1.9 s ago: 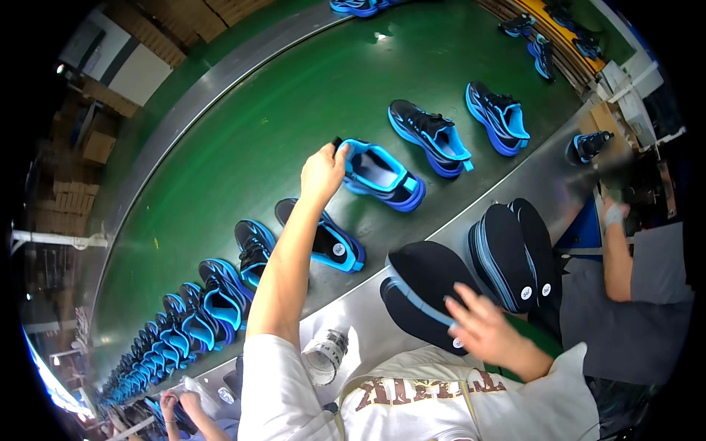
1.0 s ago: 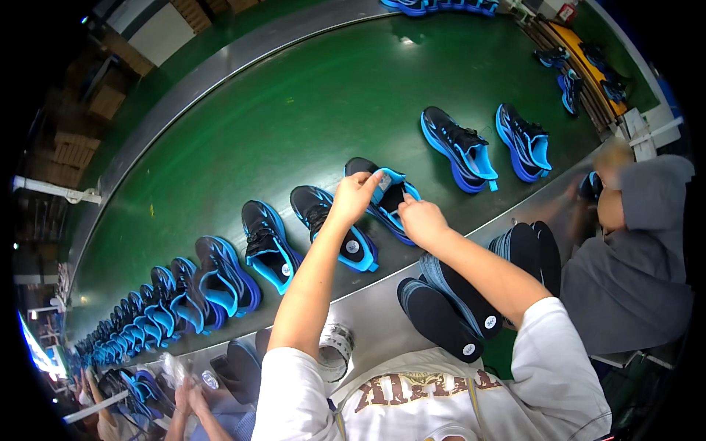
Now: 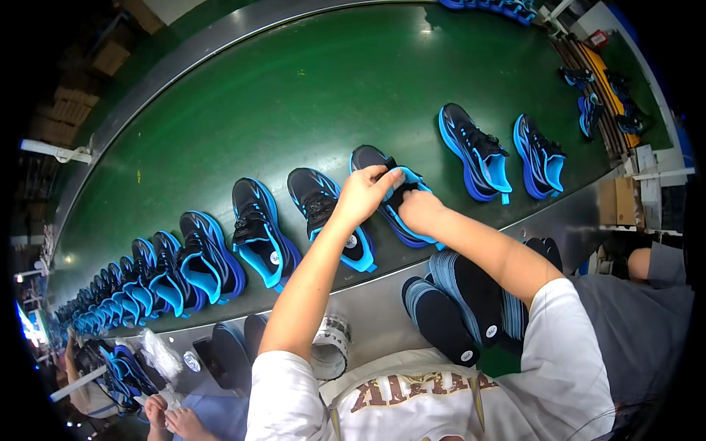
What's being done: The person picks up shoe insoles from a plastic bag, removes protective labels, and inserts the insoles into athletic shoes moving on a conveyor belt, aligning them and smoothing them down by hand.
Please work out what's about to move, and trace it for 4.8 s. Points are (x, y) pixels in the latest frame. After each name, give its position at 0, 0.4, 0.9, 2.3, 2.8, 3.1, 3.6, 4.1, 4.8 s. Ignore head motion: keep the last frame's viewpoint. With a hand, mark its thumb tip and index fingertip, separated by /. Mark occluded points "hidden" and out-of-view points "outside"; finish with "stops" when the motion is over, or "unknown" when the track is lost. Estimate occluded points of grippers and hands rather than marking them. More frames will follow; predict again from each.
black and blue sneaker: (392, 196) (395, 196) (390, 187) (401, 190) (409, 189) stops
black and blue sneaker: (473, 152) (473, 152) (473, 152) (473, 152) (473, 152) (473, 152) (461, 165) (442, 171) (445, 175)
black insole with white sticker: (400, 198) hidden hidden (412, 211) stops
black insole with white sticker: hidden hidden hidden (496, 270) (496, 270) (496, 270) (549, 233) (463, 194) (455, 179)
left hand: (399, 174)/(388, 177) (399, 169)/(387, 171) (416, 188)/(403, 172) (383, 187)/(380, 186) (363, 143)/(367, 155) (473, 142)/(458, 150) (459, 131)/(438, 133) (448, 149)/(428, 162) (451, 155)/(431, 165)
right hand: (408, 215)/(408, 212) (423, 224)/(409, 210) (378, 203)/(372, 188) (427, 253)/(424, 236) (499, 303)/(506, 278) (499, 315)/(511, 289) (548, 269)/(546, 261) (473, 208)/(475, 209) (470, 194)/(470, 194)

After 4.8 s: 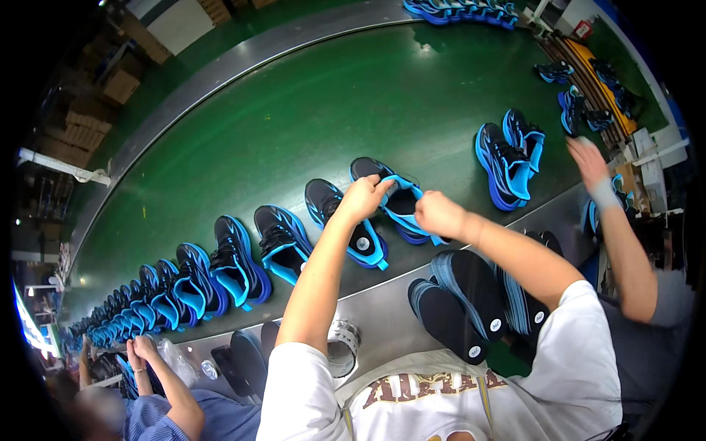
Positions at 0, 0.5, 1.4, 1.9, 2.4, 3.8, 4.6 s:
black and blue sneaker: (502, 166) (502, 166) (502, 166) (502, 166) (502, 166) (496, 167) (444, 186)
black insole with white sticker: hidden hidden hidden hidden (488, 268) (488, 268) (459, 196)
left hand: (390, 182)/(376, 193) (388, 178)/(378, 188) (388, 179)/(375, 181) (390, 203)/(381, 190) (380, 200)/(377, 197) (488, 140)/(477, 130) (442, 156)/(428, 172)
right hand: (417, 216)/(420, 216) (413, 222)/(414, 217) (407, 220)/(408, 218) (420, 243)/(424, 232) (427, 251)/(424, 233) (494, 326)/(502, 295) (490, 219)/(488, 216)

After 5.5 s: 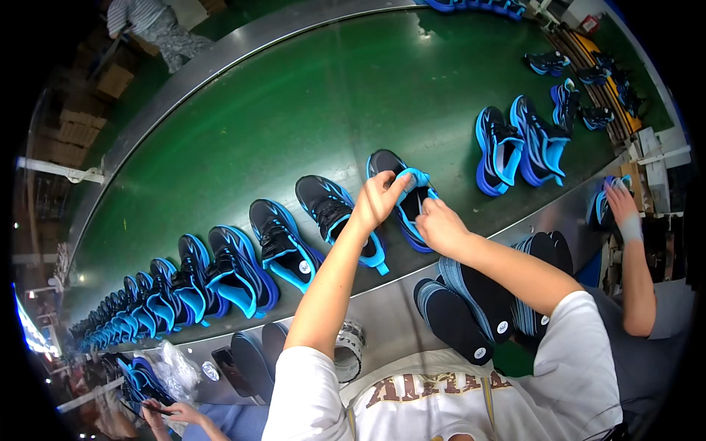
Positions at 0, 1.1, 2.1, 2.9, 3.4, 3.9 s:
black and blue sneaker: (498, 151) (498, 151) (498, 151) (485, 158) (453, 175) (452, 177)
black insole with white sticker: (414, 205) (415, 214) (438, 214) stops
black insole with white sticker: hidden hidden (497, 262) (525, 259) (477, 191) (468, 178)
left hand: (407, 178)/(396, 180) (408, 187)/(397, 172) (380, 172)/(381, 177) (480, 132)/(469, 124) (454, 151)/(437, 158) (456, 149)/(439, 161)
right hand: (421, 225)/(421, 223) (422, 242)/(435, 239) (487, 268)/(489, 247) (532, 292)/(536, 276) (481, 198)/(480, 199) (479, 204)/(479, 198)

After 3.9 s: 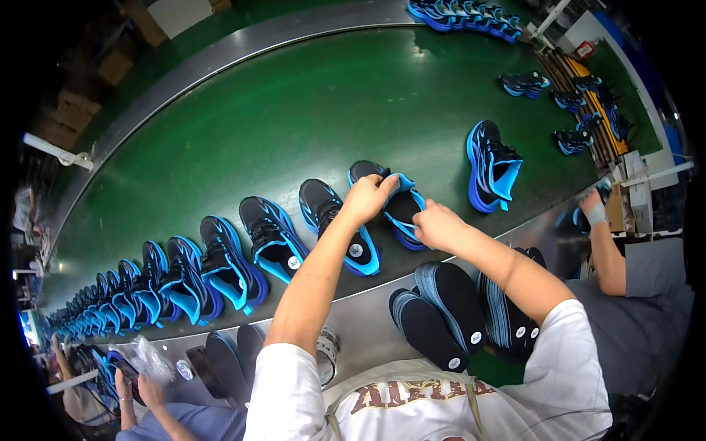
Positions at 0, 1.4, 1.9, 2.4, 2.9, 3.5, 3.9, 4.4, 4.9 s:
black and blue sneaker: (393, 204) (393, 209) (384, 207) (385, 205) (393, 210) (355, 195) stops
black and blue sneaker: (492, 166) (492, 166) (492, 166) (492, 166) (492, 166) (492, 166) (489, 166) (473, 170) (474, 173)
black insole with white sticker: (403, 207) (401, 205) (408, 204) (417, 202) (432, 202) stops
left hand: (395, 176)/(382, 187) (392, 182)/(378, 168) (389, 196)/(380, 186) (390, 201)/(387, 197) (403, 211)/(395, 219) (478, 158)/(461, 162) (495, 162)/(491, 140) (473, 131)/(461, 135) (362, 307)/(357, 309)
right hand: (419, 232)/(421, 227) (409, 227)/(407, 224) (378, 213)/(377, 211) (421, 242)/(424, 230) (429, 254)/(430, 245) (456, 345)/(463, 325) (457, 349)/(464, 318) (459, 344)/(467, 311) (458, 336)/(467, 306)

